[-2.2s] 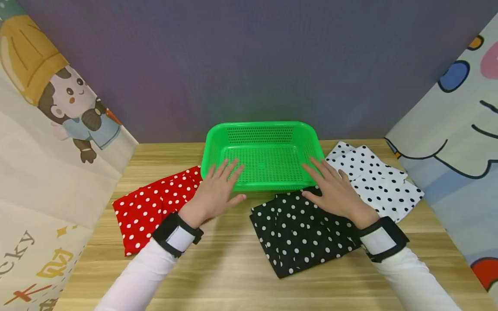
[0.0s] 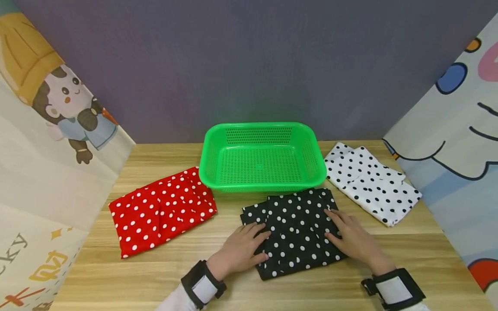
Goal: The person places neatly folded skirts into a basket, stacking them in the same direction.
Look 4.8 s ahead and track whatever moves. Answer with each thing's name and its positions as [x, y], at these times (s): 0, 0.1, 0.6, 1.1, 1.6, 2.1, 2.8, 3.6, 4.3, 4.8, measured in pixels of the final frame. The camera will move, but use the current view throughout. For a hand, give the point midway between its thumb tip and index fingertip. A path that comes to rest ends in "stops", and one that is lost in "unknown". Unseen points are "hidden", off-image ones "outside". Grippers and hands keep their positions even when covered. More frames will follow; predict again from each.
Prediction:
black polka-dot skirt: [295, 233] [292, 233] [281, 234] [272, 234] [267, 234] [267, 234] [268, 233] [267, 233] [267, 234] [268, 237]
left hand: [271, 246] [269, 246] [255, 244] [242, 242] [233, 238] [228, 231] [226, 231] [230, 231] [229, 231] [228, 236]
right hand: [329, 223] [328, 224] [317, 227] [310, 227] [306, 225] [307, 221] [310, 223] [308, 226] [307, 225] [310, 229]

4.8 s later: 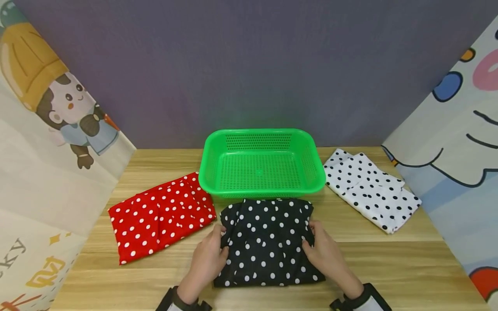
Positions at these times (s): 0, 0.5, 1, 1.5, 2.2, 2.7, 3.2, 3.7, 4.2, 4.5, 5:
black polka-dot skirt: [268, 243] [269, 235] [269, 221] [268, 198] [267, 180] [266, 165] [265, 157] [264, 156] [264, 157] [264, 162] [264, 167]
left hand: [227, 241] [226, 238] [227, 224] [226, 199] [228, 179] [228, 164] [227, 155] [229, 152] [233, 149] [235, 151] [236, 156]
right hand: [309, 234] [315, 229] [314, 215] [311, 191] [309, 170] [306, 156] [302, 147] [298, 145] [298, 146] [297, 156] [291, 163]

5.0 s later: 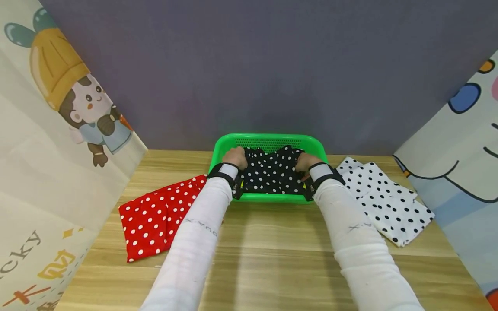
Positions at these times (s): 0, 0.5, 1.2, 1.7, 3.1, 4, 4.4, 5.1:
left hand: [245, 160] [245, 161] [244, 166] [241, 166] [229, 215] [193, 218] [175, 222] [170, 233]
right hand: [300, 169] [301, 169] [298, 165] [299, 166] [308, 221] [295, 225] [289, 228] [287, 232]

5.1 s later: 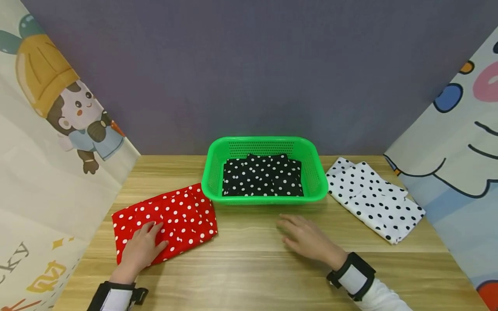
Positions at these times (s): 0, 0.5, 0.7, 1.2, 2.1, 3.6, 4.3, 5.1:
red polka-dot skirt: [164, 225] [165, 236] [166, 241] [173, 251] [214, 252] [257, 249] [270, 246] [271, 247]
left hand: [164, 238] [161, 251] [160, 256] [169, 264] [210, 264] [222, 256] [238, 253] [234, 238]
right hand: [281, 233] [276, 234] [275, 235] [264, 240] [249, 253] [284, 251] [297, 249] [305, 234]

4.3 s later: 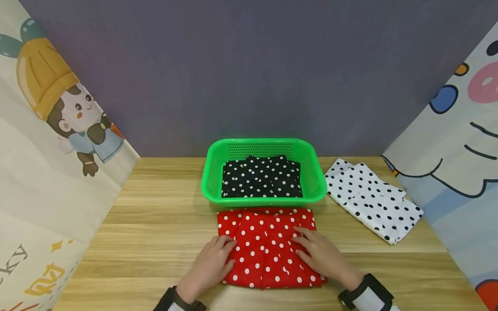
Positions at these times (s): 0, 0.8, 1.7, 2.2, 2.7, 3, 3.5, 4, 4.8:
red polka-dot skirt: [269, 247] [270, 248] [270, 248] [270, 247] [271, 247] [269, 248] [269, 251] [269, 249] [269, 225]
left hand: [237, 255] [234, 240] [231, 237] [233, 237] [235, 239] [234, 239] [231, 245] [229, 244] [227, 221]
right hand: [297, 250] [304, 234] [313, 236] [312, 234] [311, 234] [310, 235] [311, 237] [313, 237] [313, 213]

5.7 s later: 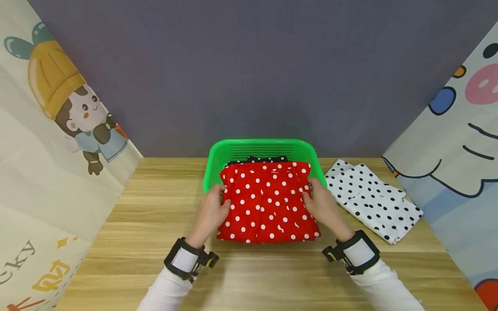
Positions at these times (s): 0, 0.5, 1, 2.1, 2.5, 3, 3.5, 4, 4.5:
red polka-dot skirt: [267, 202] [268, 191] [267, 177] [265, 165] [265, 168] [264, 170] [264, 173] [266, 176] [264, 177]
left hand: [229, 196] [231, 182] [231, 168] [232, 157] [234, 161] [234, 163] stops
right hand: [309, 188] [309, 177] [307, 162] [300, 148] [298, 152] [294, 155] [293, 159] [293, 164] [290, 168]

